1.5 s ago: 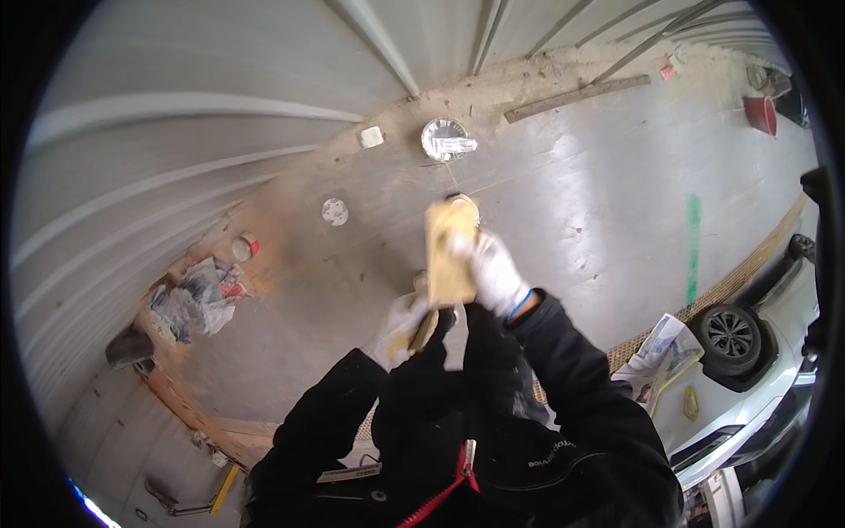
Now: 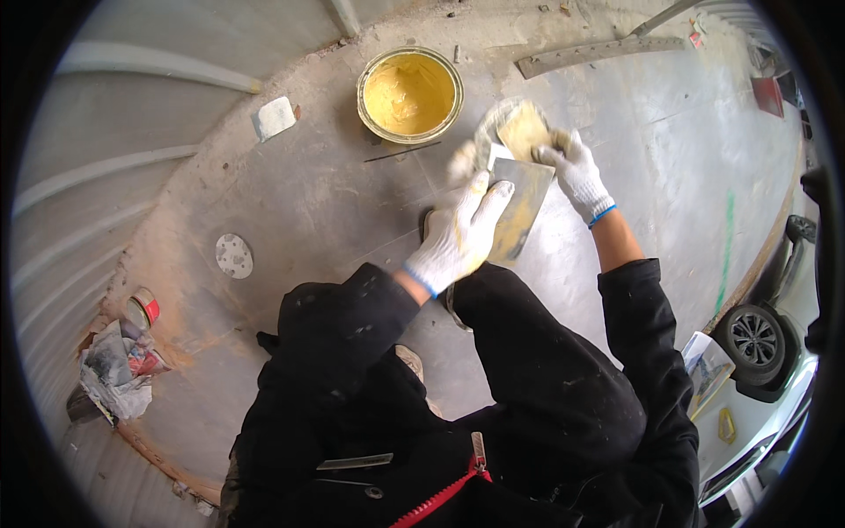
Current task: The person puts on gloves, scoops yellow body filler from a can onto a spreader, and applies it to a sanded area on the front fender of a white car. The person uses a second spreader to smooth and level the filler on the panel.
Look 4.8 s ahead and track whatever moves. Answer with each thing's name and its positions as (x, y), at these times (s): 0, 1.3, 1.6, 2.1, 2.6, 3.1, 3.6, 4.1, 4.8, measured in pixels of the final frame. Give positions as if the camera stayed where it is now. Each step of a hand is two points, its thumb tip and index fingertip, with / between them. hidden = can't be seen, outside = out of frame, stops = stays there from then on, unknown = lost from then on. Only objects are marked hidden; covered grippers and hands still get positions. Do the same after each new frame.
can of yellow body filler: (411, 95) (455, 181) (455, 148) (444, 140) (439, 135) (442, 139) (443, 140) (448, 147) (440, 151)
round metal can lid: (503, 129) (491, 201) stops
gray metal spreader: (518, 209) (428, 268) (424, 204) (424, 206) (422, 202) (426, 206) (428, 203) (395, 217) (432, 229)
yellow-stained spreader: (526, 133) (488, 117) (452, 163) (441, 146) (441, 160) (439, 140) (446, 139) (503, 131) (441, 143)
left hand: (500, 186)/(483, 154) (453, 215)/(433, 240) (422, 155)/(416, 155) (417, 152)/(411, 149) (410, 147)/(407, 146) (414, 149)/(410, 146) (415, 149)/(412, 146) (351, 158)/(397, 178) (396, 162)/(438, 187)
right hand: (533, 148)/(538, 145) (500, 119)/(491, 101) (478, 170)/(464, 160) (459, 163)/(446, 150) (448, 165)/(446, 165) (450, 148)/(449, 147) (454, 142)/(449, 137) (507, 134)/(489, 119) (444, 147)/(442, 146)

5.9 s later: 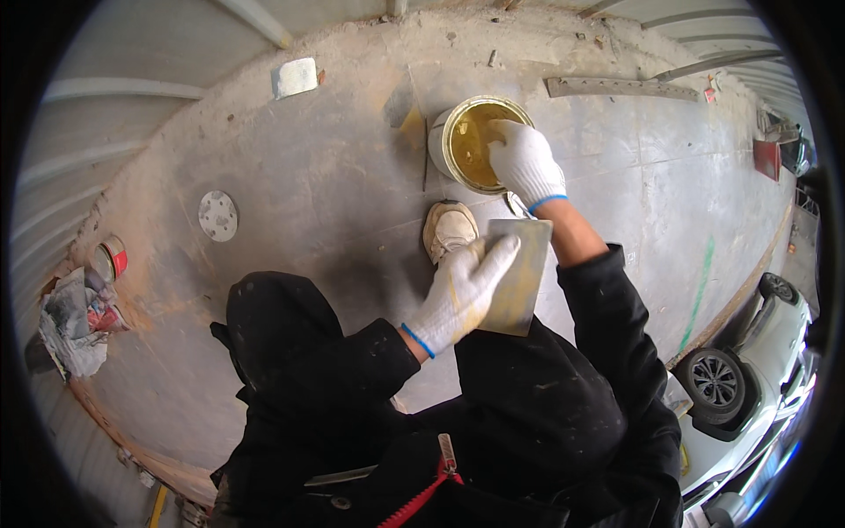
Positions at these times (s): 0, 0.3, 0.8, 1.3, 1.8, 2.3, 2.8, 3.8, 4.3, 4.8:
gray metal spreader: (514, 277) (471, 212) (475, 208) (442, 194) (442, 167) (444, 158) (476, 137) (455, 155) (450, 153) (463, 160)
yellow-stained spreader: (491, 137) (530, 144) (494, 137) (463, 144) (539, 146) (545, 147) (519, 146) (495, 143) (487, 142) (514, 144)
left hand: (507, 249)/(513, 254) (457, 209)/(463, 203) (449, 188)/(456, 183) (426, 184)/(453, 179) (414, 156)/(425, 150) (433, 160)/(431, 152) (465, 145)/(467, 140) (423, 149)/(447, 146) (423, 143)/(435, 140) (435, 154)/(455, 146)
right hand: (495, 140)/(492, 133) (547, 165)/(546, 142) (500, 146)/(500, 139) (464, 152)/(464, 151) (540, 155)/(534, 135) (557, 170)/(559, 147) (542, 187)/(535, 170) (473, 154)/(481, 150) (497, 150)/(496, 145) (497, 126)/(500, 123)

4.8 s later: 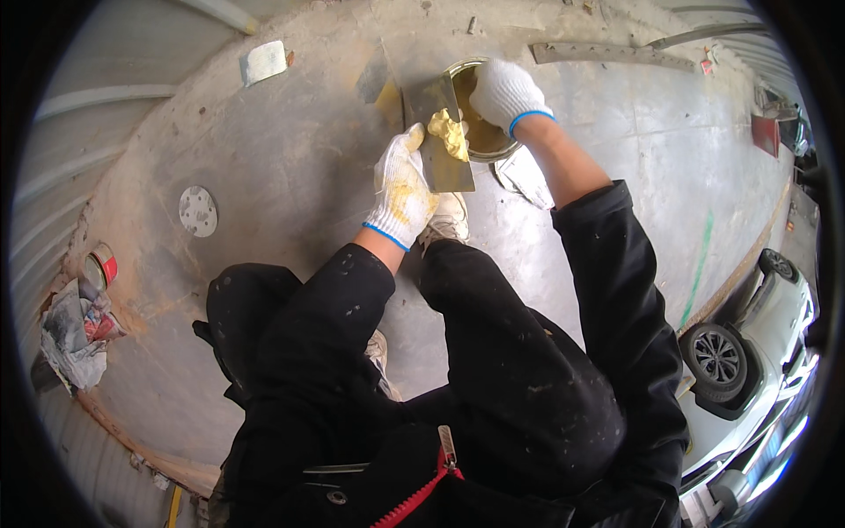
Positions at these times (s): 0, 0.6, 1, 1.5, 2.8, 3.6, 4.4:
gray metal spreader: (440, 135) (421, 117) (461, 111) (440, 96) (454, 125) (436, 102) (416, 122)
yellow-stained spreader: (495, 114) (537, 117) (512, 115) (597, 121) (558, 88) (518, 103) (453, 86)
left hand: (408, 130)/(431, 120) (384, 105)/(393, 99) (428, 108)/(429, 93) (396, 95)/(415, 84) (445, 132)/(439, 137) (398, 92)/(423, 85) (380, 109)/(411, 97)
right hand: (478, 96)/(481, 93) (538, 127)/(538, 105) (530, 158)/(532, 131) (615, 130)/(602, 119) (558, 125)/(573, 94) (540, 104)/(543, 92) (460, 98)/(460, 96)

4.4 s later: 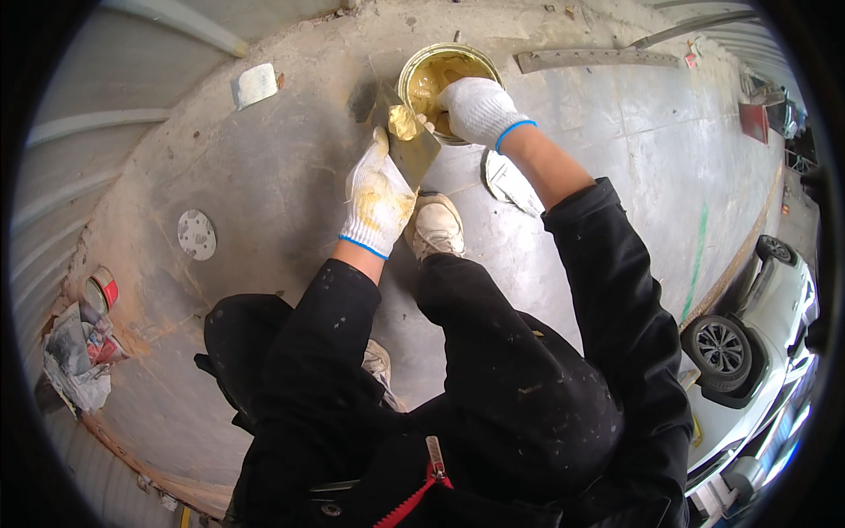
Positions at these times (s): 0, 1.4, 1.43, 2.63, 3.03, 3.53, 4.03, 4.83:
gray metal spreader: (408, 140) (418, 137) (418, 137) (447, 93) (388, 72) (457, 112) (427, 106) (489, 146)
yellow-stained spreader: (442, 102) (457, 76) (462, 75) (503, 98) (548, 87) (523, 82) (514, 111) (521, 156)
left hand: (373, 129)/(402, 115) (384, 126)/(410, 110) (384, 126)/(409, 110) (418, 93)/(412, 91) (361, 79)/(356, 67) (438, 129)/(435, 129) (392, 113)/(390, 99) (464, 156)/(467, 152)
right hand: (449, 113)/(450, 111) (472, 85)/(456, 77) (479, 80)/(461, 71) (528, 141)/(525, 120) (571, 117)/(569, 86) (548, 122)/(546, 81) (542, 144)/(526, 125) (513, 153)/(494, 148)

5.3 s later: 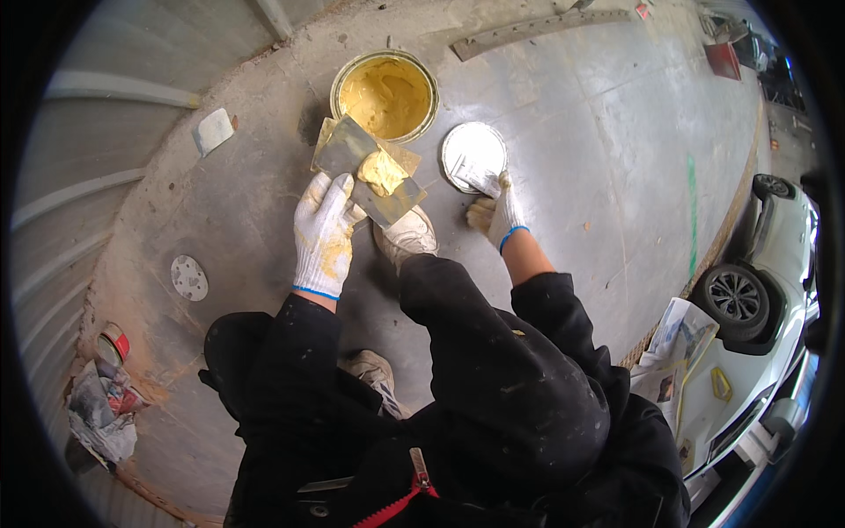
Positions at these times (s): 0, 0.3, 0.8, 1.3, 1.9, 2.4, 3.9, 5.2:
round metal can lid: (474, 157) (474, 157) (474, 157) (474, 157) (474, 157) (474, 157) (345, 80) hidden
white tube of red hardener: (481, 180) (495, 198) (429, 208) (411, 199) (411, 204) (424, 252) (358, 104) hidden
gray metal spreader: (368, 172) (352, 173) (348, 168) (364, 173) (364, 177) (360, 177) (203, 223) hidden
yellow-stained spreader: (396, 154) (376, 155) (306, 154) (325, 153) (324, 155) (319, 157) (207, 182) hidden
left hand: (346, 177)/(348, 168) (329, 179)/(328, 171) (334, 178)/(336, 178) (352, 185)/(356, 182) (352, 184)/(357, 182) (350, 189)/(353, 193) (174, 248)/(177, 231) unknown
right hand: (495, 173)/(475, 192) (504, 164)/(504, 166) (404, 190)/(419, 204) (387, 206)/(418, 209) (387, 211)/(414, 213) (390, 216)/(400, 228) (334, 132)/(363, 43) unknown

